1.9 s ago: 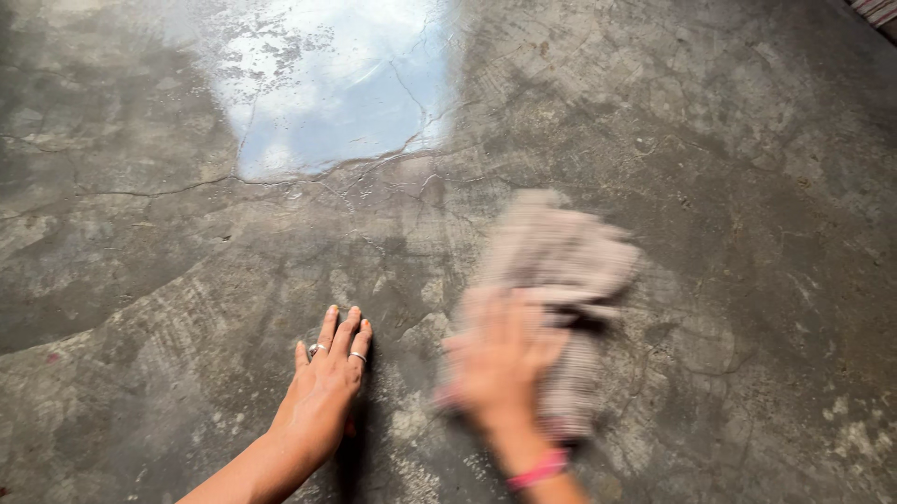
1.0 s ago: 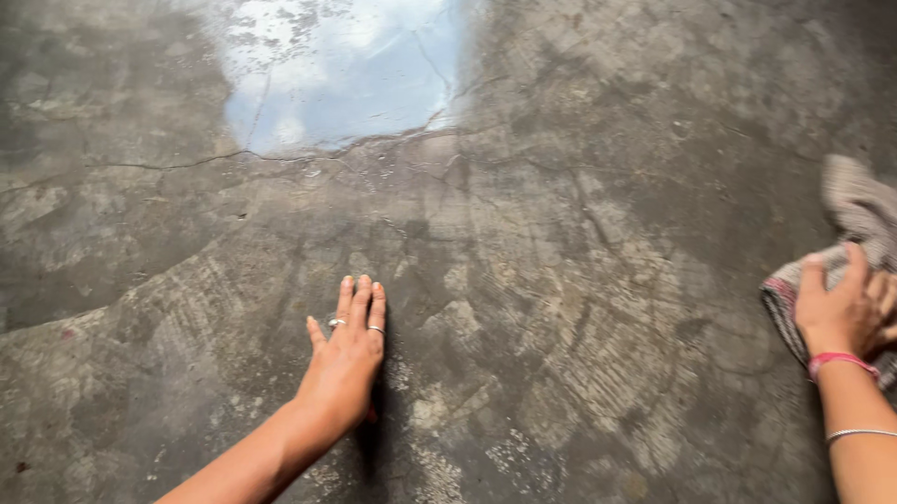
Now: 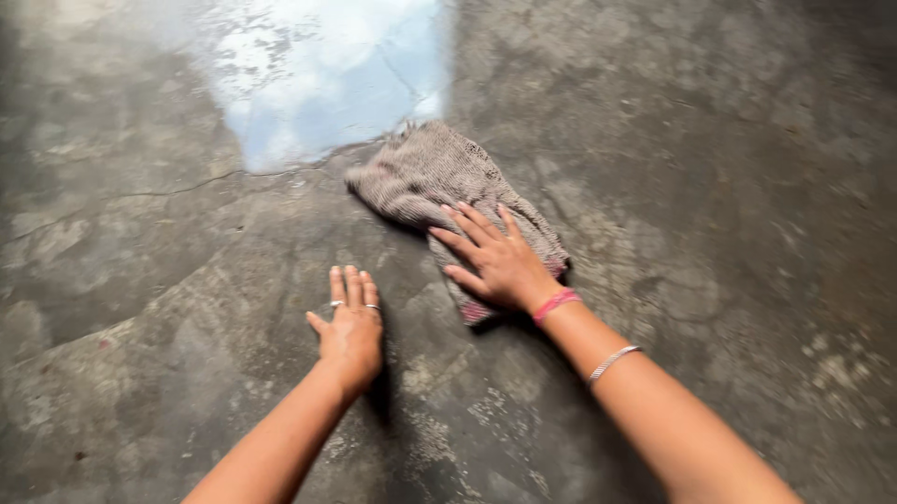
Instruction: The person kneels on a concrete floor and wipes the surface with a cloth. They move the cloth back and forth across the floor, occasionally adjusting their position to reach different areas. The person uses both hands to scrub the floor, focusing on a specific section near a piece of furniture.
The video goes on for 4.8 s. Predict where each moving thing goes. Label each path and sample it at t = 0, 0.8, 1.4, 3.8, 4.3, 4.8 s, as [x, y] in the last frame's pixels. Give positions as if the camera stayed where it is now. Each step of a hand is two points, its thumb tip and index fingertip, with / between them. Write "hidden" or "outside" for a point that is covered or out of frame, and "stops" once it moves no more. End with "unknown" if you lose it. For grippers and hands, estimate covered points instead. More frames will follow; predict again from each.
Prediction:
gray cloth with pink stripe: [457, 207] outside [564, 418] hidden hidden outside
left hand: [363, 331]/[363, 271] [521, 312]/[509, 250] [828, 456]/[837, 389] [880, 358]/[883, 315] [895, 359]/[894, 316] [890, 349]/[890, 307]
right hand: [449, 274]/[437, 229] [854, 451]/[893, 415] [577, 503]/[565, 454] unknown

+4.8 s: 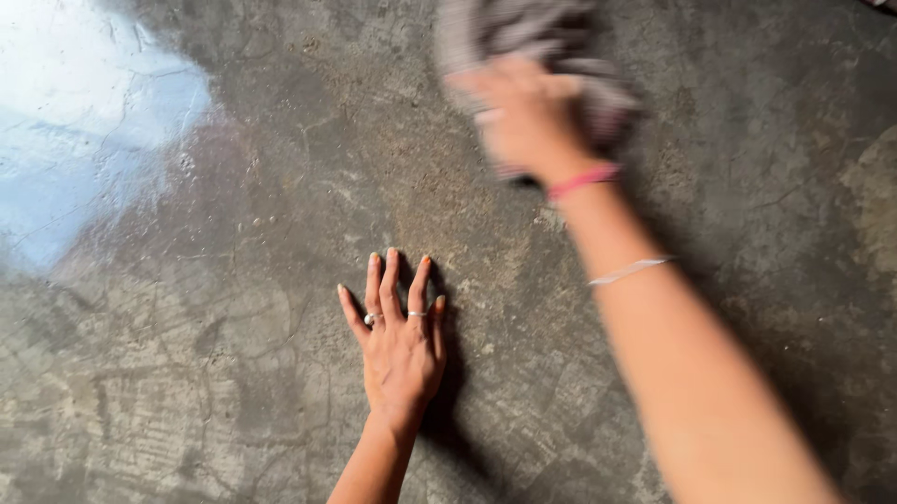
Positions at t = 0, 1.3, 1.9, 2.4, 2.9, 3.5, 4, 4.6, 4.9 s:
gray cloth with pink stripe: [544, 67] outside [216, 356] [703, 309] [516, 302] [285, 293] [727, 341] [484, 413] [255, 468]
left hand: [439, 301]/[422, 258] [436, 320]/[413, 276] [245, 495]/[218, 471] [331, 456]/[274, 386] [327, 456]/[266, 387] [319, 464]/[267, 393] [321, 461]/[260, 394] [294, 466]/[242, 416] outside/[172, 484]
right hand: [501, 116]/[469, 85] [823, 326]/[896, 303] [245, 399]/[222, 343] [687, 361]/[735, 325] unknown

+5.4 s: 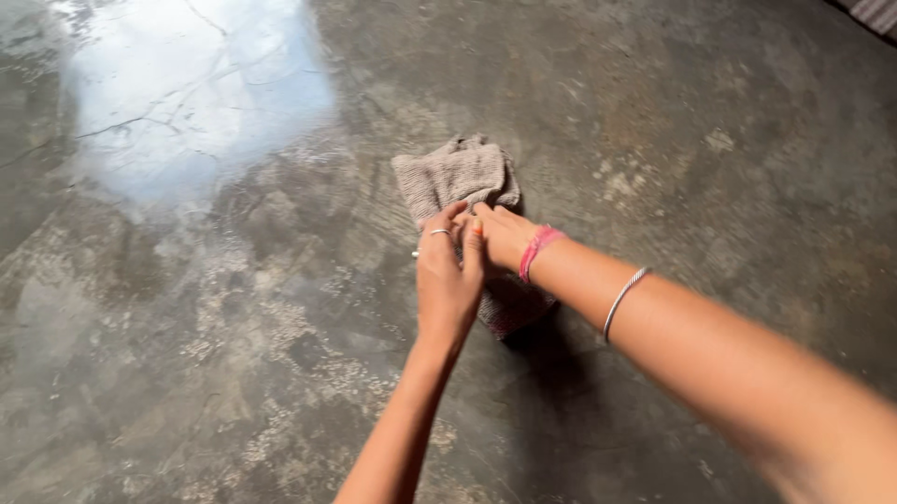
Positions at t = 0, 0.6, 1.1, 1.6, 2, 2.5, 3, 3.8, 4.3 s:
gray cloth with pink stripe: [474, 210] [402, 207] [350, 117] [216, 81] [219, 65] [568, 75] [499, 27] [203, 59] [560, 55]
left hand: [474, 223]/[460, 203] [420, 220]/[408, 207] [362, 126]/[319, 98] [229, 85]/[181, 59] [253, 68]/[209, 49] [573, 136]/[581, 104] [483, 62]/[500, 28] [254, 116]/[236, 67] [560, 96]/[565, 79]
right hand: [464, 252]/[449, 223] [465, 229]/[461, 196] [452, 139]/[455, 107] [429, 141]/[443, 105] [429, 150]/[442, 112] [431, 154]/[447, 114] [427, 136]/[443, 100] [427, 136]/[441, 98] [428, 133]/[452, 90]

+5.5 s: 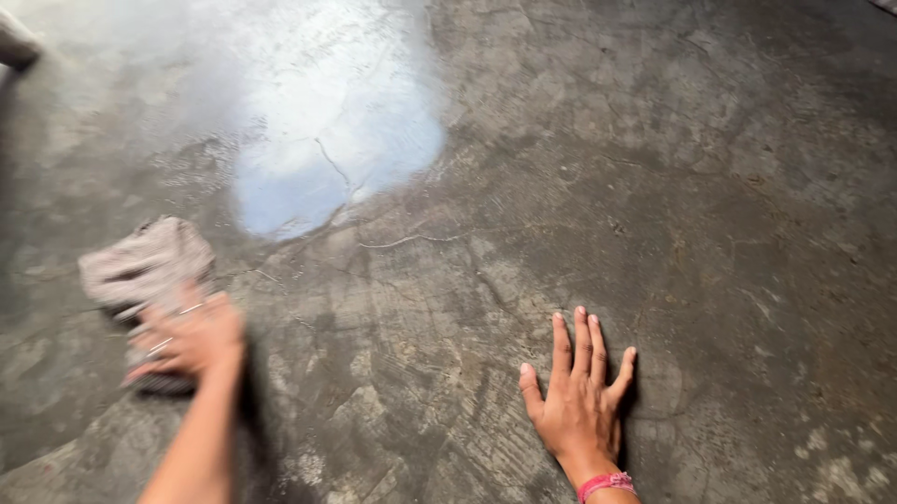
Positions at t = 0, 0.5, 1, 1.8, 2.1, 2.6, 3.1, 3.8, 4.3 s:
gray cloth with pink stripe: [157, 291] [614, 199] [851, 367] [233, 254] [304, 274] [491, 222] [327, 231] [300, 247] [526, 232]
left hand: [220, 295]/[180, 280] [653, 273]/[630, 217] [716, 336]/[747, 305] [260, 298]/[238, 272] [367, 323]/[347, 286] [532, 289]/[538, 254] [296, 295]/[292, 261] [362, 266]/[333, 227] [556, 283]/[559, 246]

